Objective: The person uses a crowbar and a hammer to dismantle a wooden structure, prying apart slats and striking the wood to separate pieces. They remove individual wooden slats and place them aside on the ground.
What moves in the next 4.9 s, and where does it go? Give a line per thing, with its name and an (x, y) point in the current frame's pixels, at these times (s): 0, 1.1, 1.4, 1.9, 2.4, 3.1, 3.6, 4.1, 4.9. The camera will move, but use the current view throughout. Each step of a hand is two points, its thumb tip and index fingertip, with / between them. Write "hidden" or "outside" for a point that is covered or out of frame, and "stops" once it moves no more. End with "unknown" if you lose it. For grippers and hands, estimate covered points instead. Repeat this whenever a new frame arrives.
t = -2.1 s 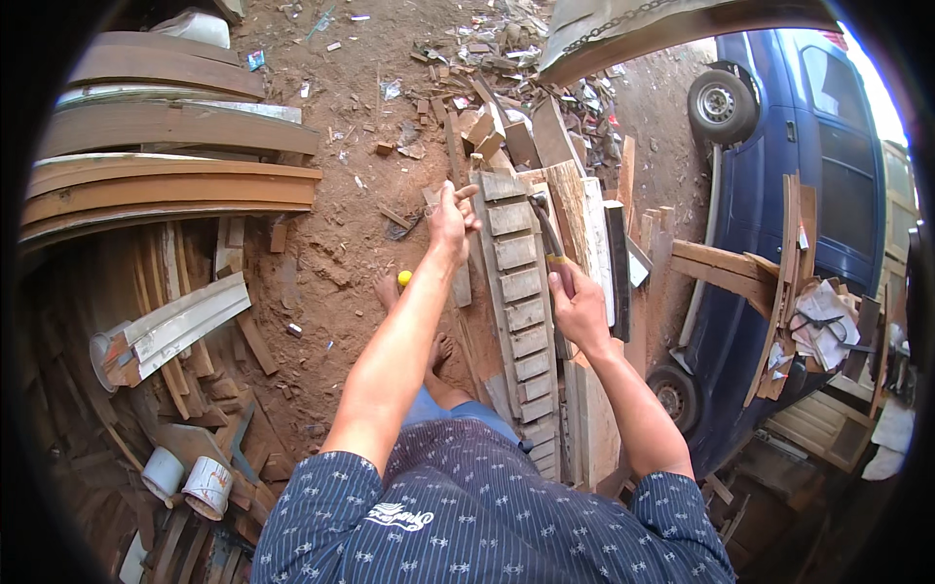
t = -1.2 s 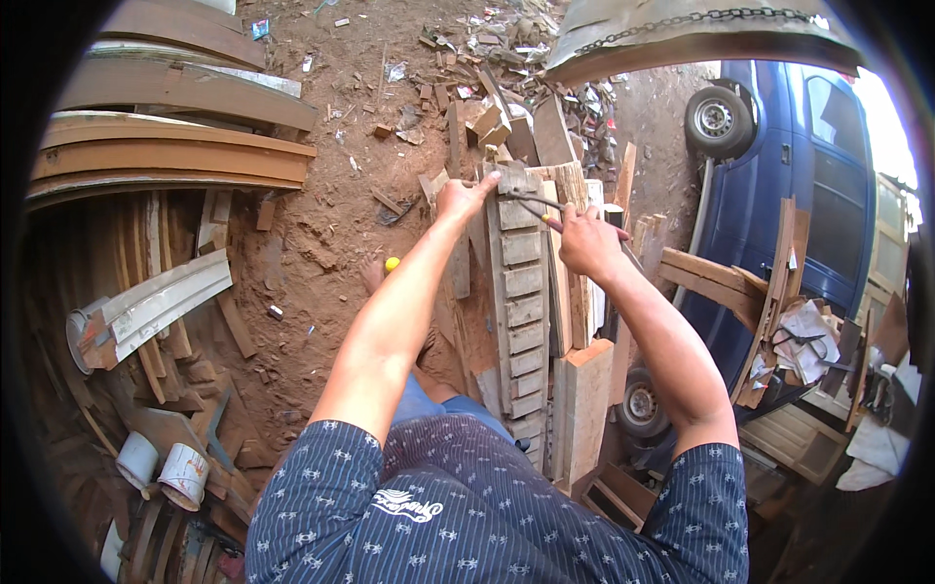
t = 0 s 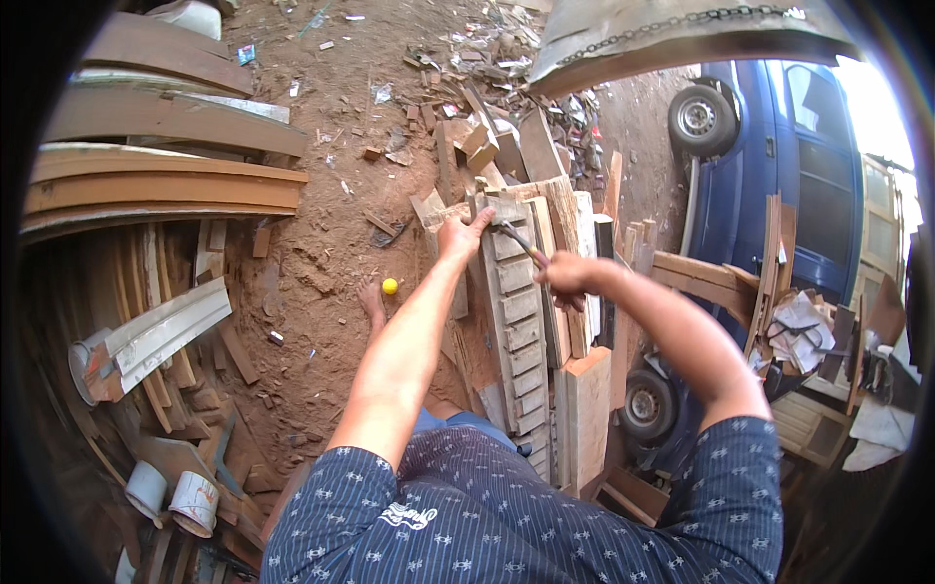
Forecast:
pincers with red handles: (535, 255) (549, 308) (560, 355) (563, 418) (509, 453) (434, 503) (455, 503) (513, 452) (545, 422)
long grey slotted wooden beam: (523, 347) (496, 357) (475, 344) (475, 344) (475, 344) (475, 344) (475, 344) (475, 344) (481, 353)
left hand: (498, 212)/(476, 228) (503, 230)/(476, 195) (541, 185)/(533, 197) (532, 353)/(563, 355) (319, 461)/(338, 470) (197, 532)/(196, 524) (236, 517)/(232, 493) (300, 465)/(298, 460) (491, 288)/(457, 276)
right hand: (540, 276)/(549, 287) (536, 334)/(532, 328) (546, 377)/(541, 371) (565, 430)/(590, 406) (501, 473)/(507, 450) (430, 515)/(428, 497) (447, 515)/(447, 499) (503, 463)/(501, 459) (539, 438)/(537, 431)

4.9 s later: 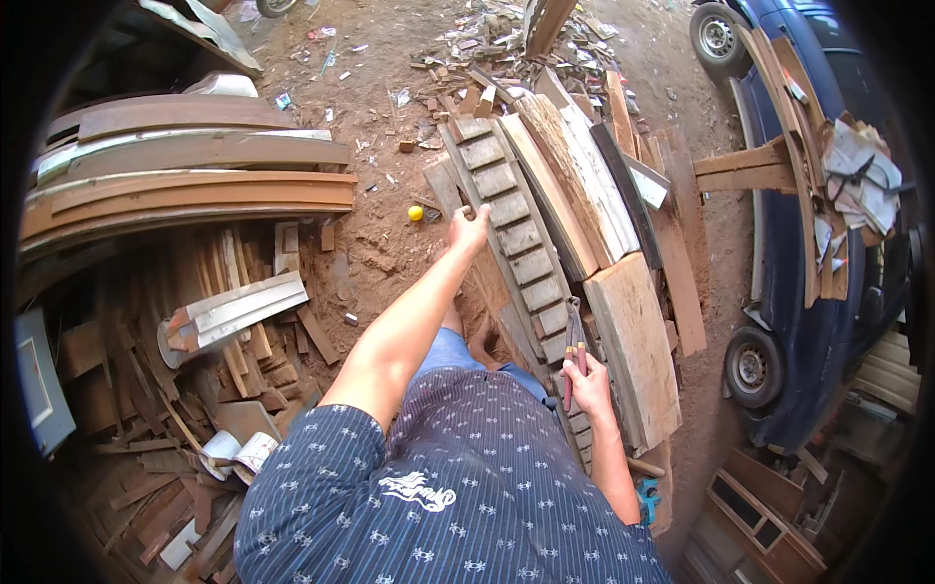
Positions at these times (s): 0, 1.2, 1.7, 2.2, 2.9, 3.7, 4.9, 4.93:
pincers with red handles: (574, 343) (525, 178) (525, 172) (530, 219) (513, 164) (550, 220) (583, 374) (582, 372)
long grey slotted wooden beam: (541, 307) (566, 305) (563, 299) (556, 299) (546, 286) (529, 262) (518, 287) (519, 287)
left hand: (489, 208)/(464, 210) (522, 205)/(487, 213) (519, 205)/(482, 211) (515, 224)/(482, 222) (523, 219)/(483, 225) (471, 201)/(489, 210) (427, 160)/(462, 160) (426, 158)/(462, 157)
right hand: (567, 362)/(567, 356) (546, 187)/(536, 174) (545, 188)/(563, 193) (536, 237)/(542, 241) (527, 160)/(546, 150) (564, 232)/(569, 233) (559, 396)/(589, 382) (558, 398)/(587, 385)

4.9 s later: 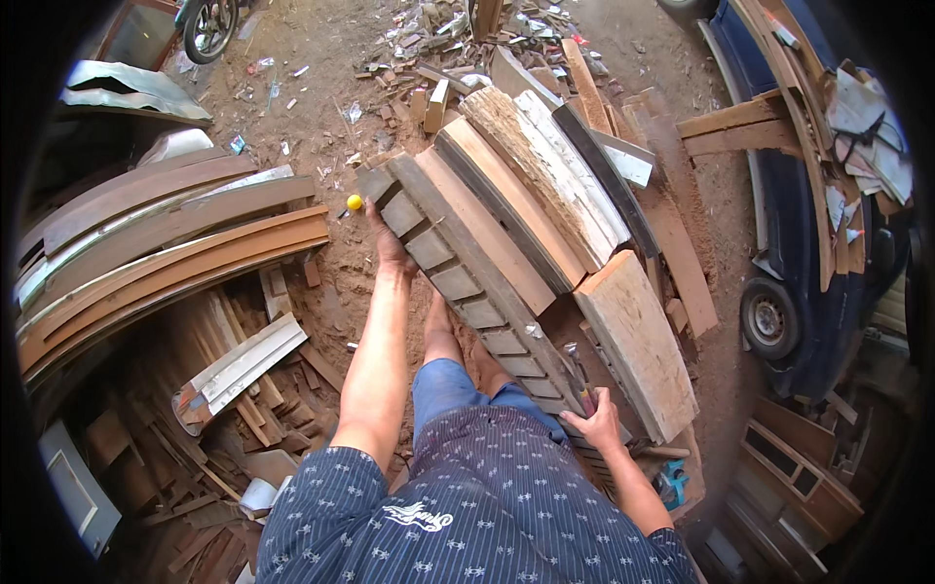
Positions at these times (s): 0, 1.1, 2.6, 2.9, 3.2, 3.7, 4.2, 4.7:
pincers with red handles: (584, 385) (597, 426) (582, 362) (565, 341) (572, 344) (571, 400) (602, 385) (515, 461)
long grey slotted wooden beam: (497, 321) (536, 331) (586, 386) (589, 387) (593, 386) (587, 379) (615, 437) (615, 437)
left hand: (365, 201)/(409, 184) (456, 214)/(434, 213) (537, 283)/(508, 273) (542, 285)/(510, 273) (542, 284)/(512, 273) (533, 292)/(505, 280) (519, 285)/(537, 302) (414, 364)/(431, 370)
right hand: (562, 417)/(592, 397) (605, 434)/(615, 423) (622, 390)/(608, 355) (617, 354)/(597, 332) (613, 359)/(614, 356) (588, 431)/(584, 410) (609, 398)/(611, 367) (547, 420)/(543, 396)

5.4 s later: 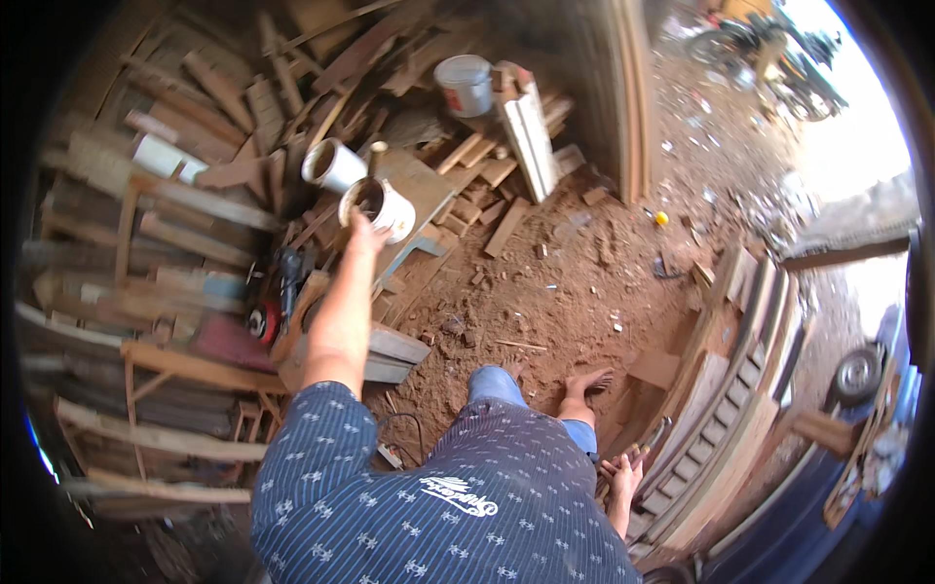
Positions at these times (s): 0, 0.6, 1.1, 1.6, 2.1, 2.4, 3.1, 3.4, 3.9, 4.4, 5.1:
pincers with red handles: (644, 450) (620, 507) (583, 578) outside outside outside outside outside outside (601, 567) (623, 581)
long grey slotted wooden beam: (701, 445) (701, 445) (701, 445) (701, 445) (701, 445) (622, 489) (646, 470) (641, 463) (639, 461) (634, 459) (650, 419)
left hand: (351, 206)/(366, 215) (529, 377)/(526, 372) (507, 373)/(500, 367) (522, 488)/(519, 480) (543, 525)/(541, 514) (533, 530)/(531, 519) (579, 568)/(573, 556) (584, 559)/(584, 550) (611, 553)/(607, 521) (613, 554)/(611, 518) (689, 462)/(682, 421)
right hand: (624, 457)/(635, 449) (595, 495)/(597, 493) (578, 569)/(587, 564) outside/(591, 581) (557, 579)/(572, 579) (558, 574)/(576, 572) (593, 560)/(607, 563) (599, 549)/(612, 552) (603, 562)/(602, 558) (592, 559)/(601, 557) (609, 580)/(612, 576)

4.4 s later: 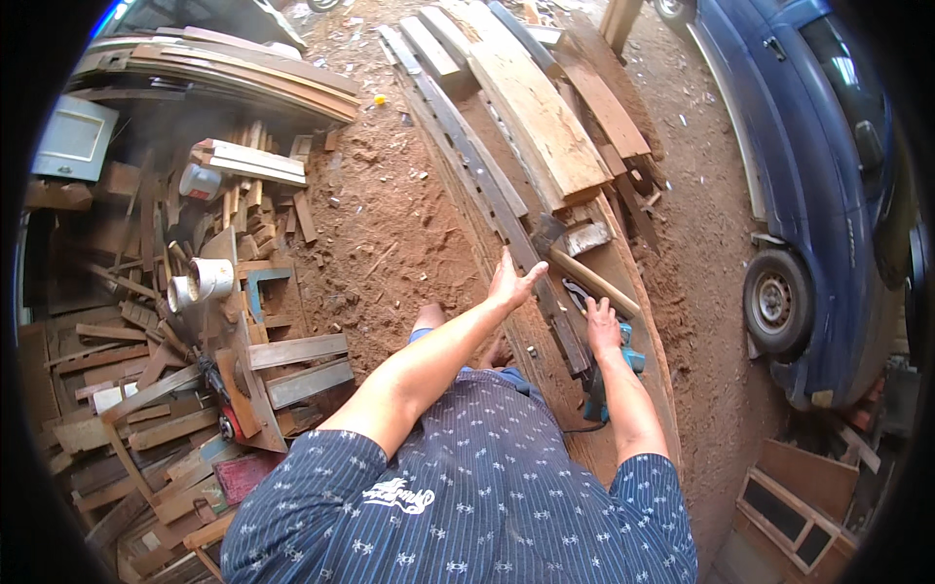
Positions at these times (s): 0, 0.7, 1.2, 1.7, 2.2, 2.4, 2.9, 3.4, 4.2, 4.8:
pincers with red handles: (584, 302) (563, 261) (529, 212) (522, 170) (524, 161) (526, 156) (494, 192) (486, 176) (505, 153) (486, 207)
long grey slotted wooden beam: (494, 204) (474, 160) (469, 137) (470, 130) (472, 129) (467, 129) (470, 124) (476, 125) (457, 143) (457, 151)
left hand: (546, 267)/(500, 248) (472, 132)/(438, 131) (488, 131)/(443, 139) (493, 130)/(443, 135) (495, 130)/(444, 133) (495, 131)/(444, 134) (498, 134)/(443, 133) (497, 133)/(442, 133) (472, 143)/(439, 141) (458, 158)/(464, 164)
right hand: (588, 315)/(592, 302) (559, 284)/(561, 278) (533, 239)/(540, 223) (536, 186)/(542, 174) (545, 172)/(554, 179) (529, 171)/(543, 184) (489, 209)/(497, 215) (490, 184)/(495, 193) (520, 172)/(516, 161) (490, 242)/(501, 202)

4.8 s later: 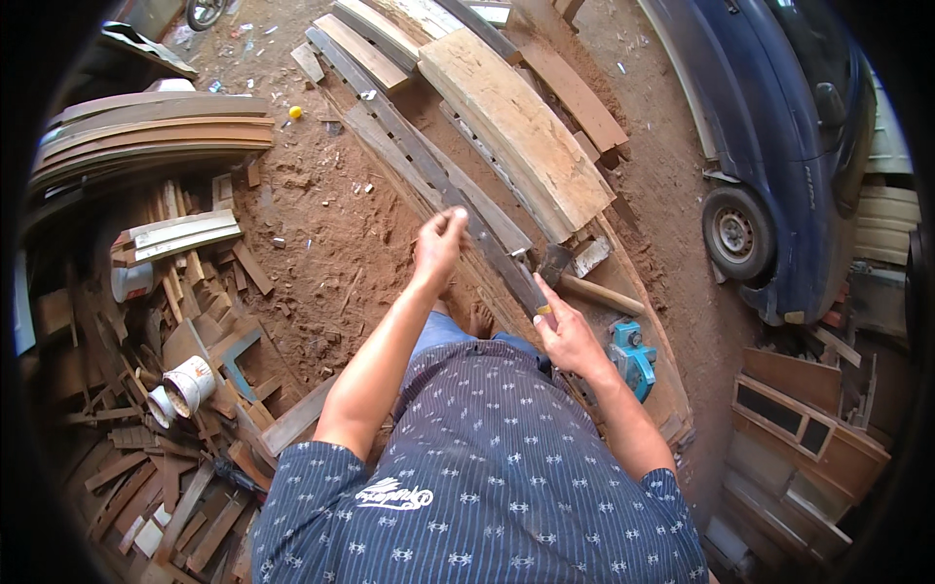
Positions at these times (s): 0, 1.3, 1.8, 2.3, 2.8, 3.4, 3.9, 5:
pincers with red handles: (539, 299) hidden hidden hidden hidden (583, 353) stops
long grey slotted wooden beam: (456, 201) (460, 162) (451, 162) (430, 181) (425, 225) (451, 261) (438, 275) (461, 271)
left hand: (463, 213)/(465, 214) (269, 399)/(275, 399) (255, 368)/(262, 369) (424, 304)/(434, 303) (451, 319)/(480, 310) (444, 313)/(478, 292) (451, 306)/(494, 299) (458, 304)/(513, 297)
right hand: (539, 322)/(539, 275) (556, 314)/(566, 281) (556, 322)/(564, 291) (533, 337)/(546, 297) (550, 341)/(532, 342) (612, 439)/(584, 423) (562, 482)/(581, 449) (575, 457)/(594, 428)

